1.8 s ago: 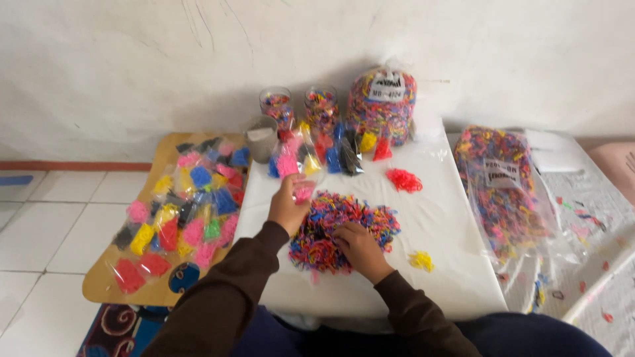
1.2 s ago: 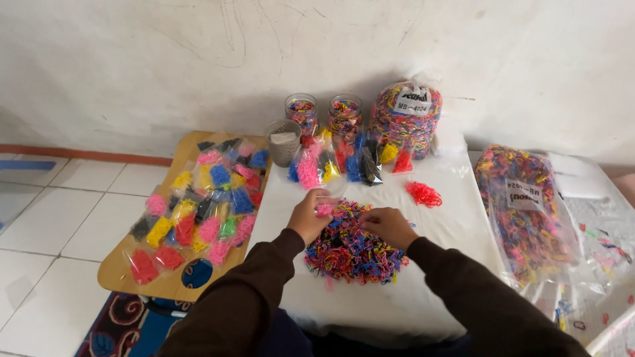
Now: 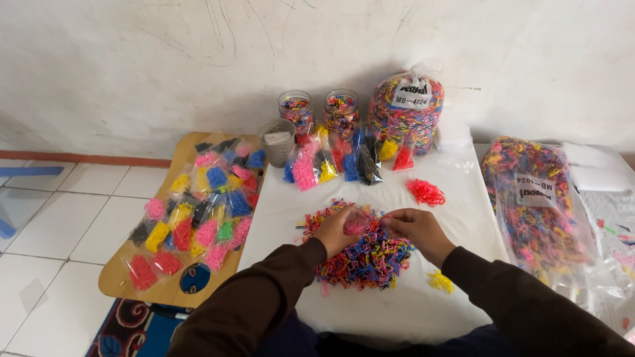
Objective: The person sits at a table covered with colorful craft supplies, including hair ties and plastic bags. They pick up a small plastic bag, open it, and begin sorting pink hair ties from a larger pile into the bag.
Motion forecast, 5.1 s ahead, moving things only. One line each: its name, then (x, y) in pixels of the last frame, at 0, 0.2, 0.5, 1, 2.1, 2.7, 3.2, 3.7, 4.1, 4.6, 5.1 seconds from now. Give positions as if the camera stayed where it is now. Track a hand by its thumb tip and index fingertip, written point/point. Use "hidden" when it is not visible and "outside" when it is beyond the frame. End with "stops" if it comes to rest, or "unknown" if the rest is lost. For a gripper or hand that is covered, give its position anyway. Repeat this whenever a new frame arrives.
small clear plastic bag of pink hair ties: (355, 224) (358, 225) (355, 225) (364, 229) (353, 225) (350, 223) (347, 222) (348, 223) (354, 225) (362, 229) (345, 210)
left hand: (363, 238)/(365, 217) (364, 237)/(365, 216) (361, 238)/(362, 216) (364, 244)/(369, 225) (358, 238)/(357, 217) (355, 235)/(355, 214) (355, 235)/(353, 215) (354, 236)/(353, 216) (353, 240)/(357, 219) (360, 246)/(366, 223) (356, 217)/(340, 191)
right hand: (385, 223)/(386, 217) (384, 223)/(381, 220) (387, 219)/(383, 216) (385, 213)/(386, 212) (387, 224)/(386, 219) (386, 222)/(384, 232) (393, 231)/(388, 224) (388, 219)/(387, 219) (393, 216)/(388, 213) (386, 219)/(380, 210) (406, 234)/(398, 229)

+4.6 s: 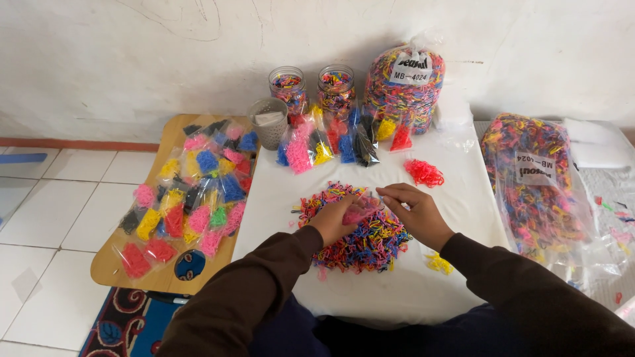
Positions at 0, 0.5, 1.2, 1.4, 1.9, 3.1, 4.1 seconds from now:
small clear plastic bag of pink hair ties: (359, 210) (341, 191) (347, 200) (351, 201) (352, 201) (362, 208) (343, 199)
left hand: (357, 228)/(362, 204) (353, 198)/(336, 171) (352, 210)/(344, 183) (353, 214)/(349, 187) (352, 215)/(348, 188) (355, 223)/(358, 195) (349, 211)/(341, 186)
right hand: (383, 199)/(377, 191) (403, 214)/(395, 209) (384, 206)/(385, 202) (383, 199)/(383, 197) (386, 199)/(388, 192) (383, 198)/(380, 194) (378, 211)/(369, 197)

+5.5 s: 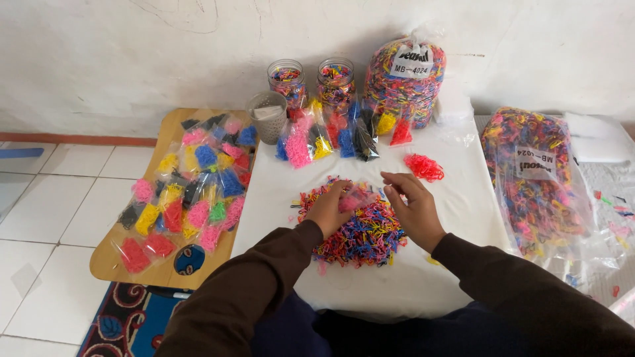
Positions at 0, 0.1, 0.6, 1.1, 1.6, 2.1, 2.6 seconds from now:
small clear plastic bag of pink hair ties: (354, 199) (350, 196) (344, 195) (349, 204) (338, 195) (310, 166) (314, 175)
left hand: (351, 212)/(350, 188) (349, 210)/(347, 184) (347, 205)/(343, 181) (348, 218)/(346, 192) (340, 205)/(337, 180) (316, 175)/(304, 153) (319, 178)/(306, 162)
right hand: (387, 187)/(384, 175) (382, 193)/(381, 187) (372, 215)/(370, 211) (397, 197)/(392, 194) (391, 210)/(384, 206) (353, 181)/(350, 179) (350, 166)/(351, 166)

